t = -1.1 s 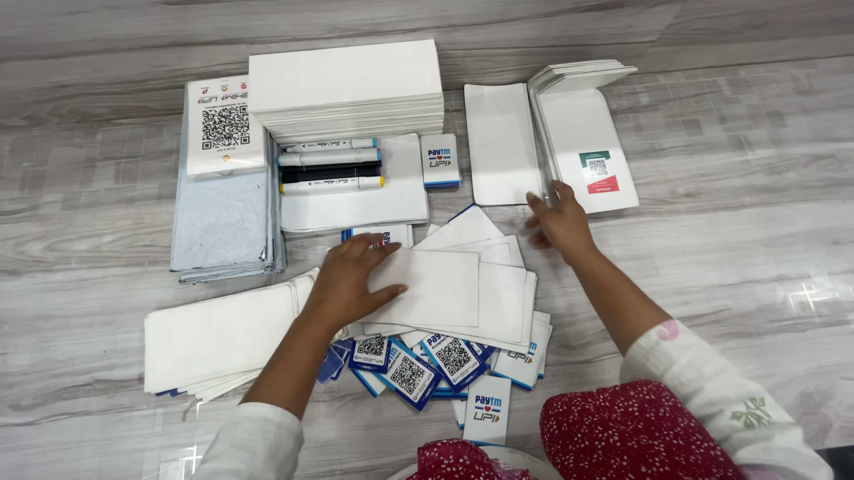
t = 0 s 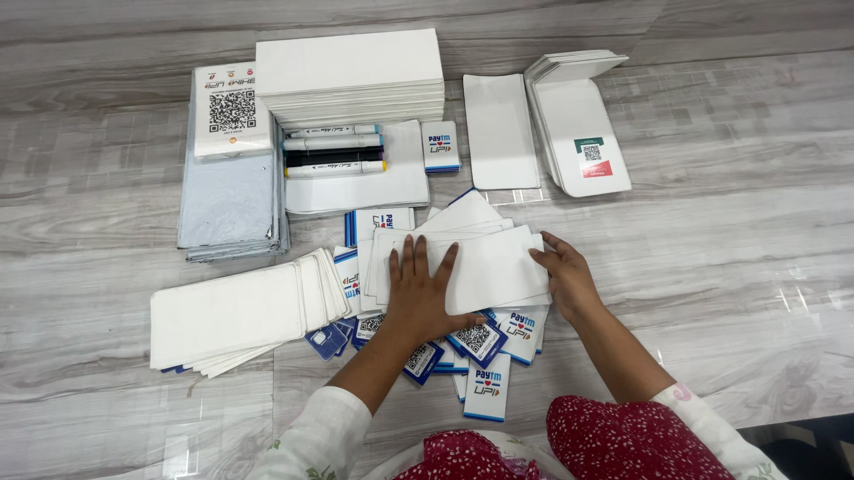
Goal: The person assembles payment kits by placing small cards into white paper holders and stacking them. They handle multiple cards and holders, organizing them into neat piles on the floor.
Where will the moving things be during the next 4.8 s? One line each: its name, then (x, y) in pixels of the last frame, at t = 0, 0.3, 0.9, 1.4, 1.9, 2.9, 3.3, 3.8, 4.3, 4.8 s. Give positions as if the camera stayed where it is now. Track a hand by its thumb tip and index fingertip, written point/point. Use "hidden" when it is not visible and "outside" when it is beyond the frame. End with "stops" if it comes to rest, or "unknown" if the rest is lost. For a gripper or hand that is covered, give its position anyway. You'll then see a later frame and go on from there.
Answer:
bunch of white paper envelopes: (460, 271) (456, 272) (468, 276) (458, 276) (462, 283) (479, 271) (463, 192) (508, 147) (504, 131) (507, 126)
left hand: (484, 324)/(452, 246) (453, 288)/(402, 234) (476, 278)/(411, 234) (434, 276)/(377, 234) (420, 275)/(389, 236) (435, 271)/(433, 258) (439, 230)/(429, 222) (475, 206)/(464, 193) (484, 176)/(475, 153) (481, 167)/(476, 150)
right hand: (532, 252)/(542, 236) (531, 256)/(536, 241) (539, 262)/(542, 233) (516, 266)/(528, 231) (524, 265)/(531, 225) (537, 260)/(533, 226) (526, 227)/(536, 215) (529, 191)/(545, 155) (538, 185)/(555, 168) (513, 214)/(528, 169)

